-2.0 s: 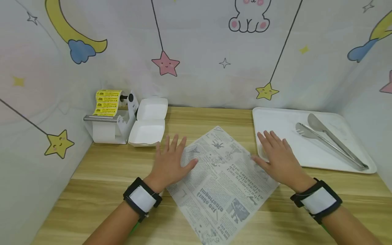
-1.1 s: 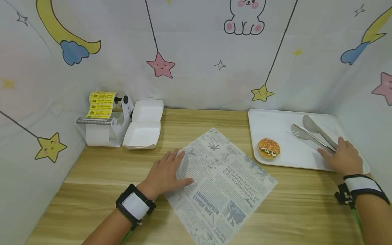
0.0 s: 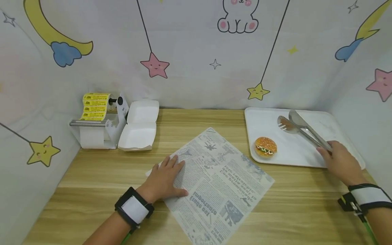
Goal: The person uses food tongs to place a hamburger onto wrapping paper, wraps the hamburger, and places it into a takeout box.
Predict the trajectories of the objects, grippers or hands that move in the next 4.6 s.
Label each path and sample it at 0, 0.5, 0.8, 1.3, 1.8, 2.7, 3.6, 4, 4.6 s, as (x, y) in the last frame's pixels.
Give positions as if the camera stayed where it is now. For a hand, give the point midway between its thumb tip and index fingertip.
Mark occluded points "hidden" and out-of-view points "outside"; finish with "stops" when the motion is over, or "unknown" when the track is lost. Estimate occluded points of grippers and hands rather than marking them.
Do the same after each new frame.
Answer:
metal food tongs: (309, 134) (296, 151) (295, 154) (294, 154) (292, 157) (257, 165) (239, 177) (256, 173) (320, 143)
sesame bun hamburger: (265, 147) (265, 147) (265, 147) (265, 147) (265, 146) (228, 154) (210, 169) stops
right hand: (317, 146) (309, 163) (308, 166) (308, 167) (304, 170) (270, 173) (253, 181) (271, 178) (331, 160)

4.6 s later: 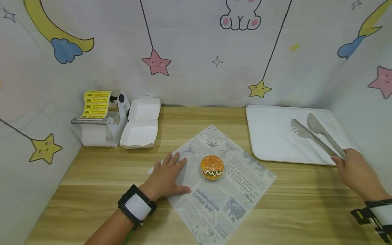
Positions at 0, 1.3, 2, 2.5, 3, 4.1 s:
metal food tongs: (322, 140) (334, 152) stops
right hand: (333, 157) (285, 160) (238, 185) unknown

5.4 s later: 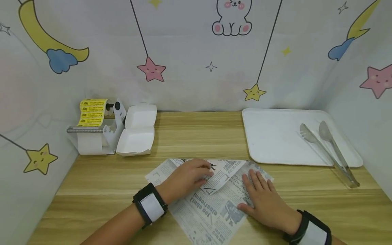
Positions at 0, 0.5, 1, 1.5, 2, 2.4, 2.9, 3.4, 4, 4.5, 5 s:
newsprint wrapping paper: (211, 190) (210, 190) (211, 186) (211, 187) (211, 177) (211, 175) (212, 174) (212, 174) (212, 177) stops
left hand: (207, 177) (207, 177) (206, 178) (206, 178) (208, 177) (207, 174) (206, 160) (206, 154) (205, 166) (208, 177) (207, 178)
right hand: (235, 190) (221, 211) (225, 201) (230, 195) (233, 183) (229, 169) (228, 168) (217, 173) (215, 177) (216, 178) (224, 199)

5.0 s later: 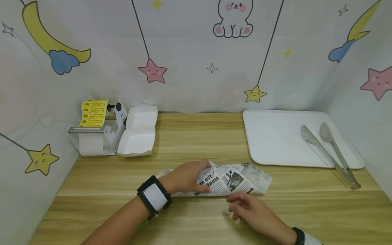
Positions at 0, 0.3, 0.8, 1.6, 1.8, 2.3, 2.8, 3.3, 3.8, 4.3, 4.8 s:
newsprint wrapping paper: (213, 180) (213, 179) (213, 180) (211, 181) (210, 181) (209, 183) (205, 183) (205, 183) (205, 184) stops
left hand: (208, 179) (207, 178) (207, 178) (209, 179) (208, 179) (201, 176) (197, 178) (197, 175) (203, 177) (200, 179) (199, 179)
right hand: (225, 200) (234, 188) (227, 177) (227, 177) (226, 177) (224, 176) (216, 178) (213, 178) (213, 179) (212, 182) (214, 176)

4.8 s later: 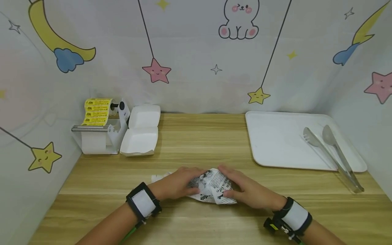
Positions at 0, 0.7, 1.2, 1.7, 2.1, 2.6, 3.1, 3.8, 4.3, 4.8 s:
newsprint wrapping paper: (211, 186) (207, 186) (198, 186) (198, 186) (198, 186) (198, 186) (198, 186) (201, 184) (211, 184) (213, 185)
left hand: (202, 180) (199, 176) (153, 174) (159, 181) (168, 173) (166, 177) (170, 175) (179, 168) (206, 180) (209, 178)
right hand: (217, 177) (214, 184) (215, 185) stops

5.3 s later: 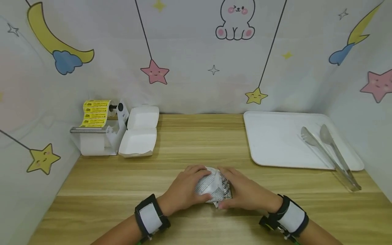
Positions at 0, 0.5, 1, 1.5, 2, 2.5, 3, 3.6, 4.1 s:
left hand: (208, 183) (208, 183) (207, 183) (209, 185) (208, 178) (97, 140) (82, 144) (85, 151) unknown

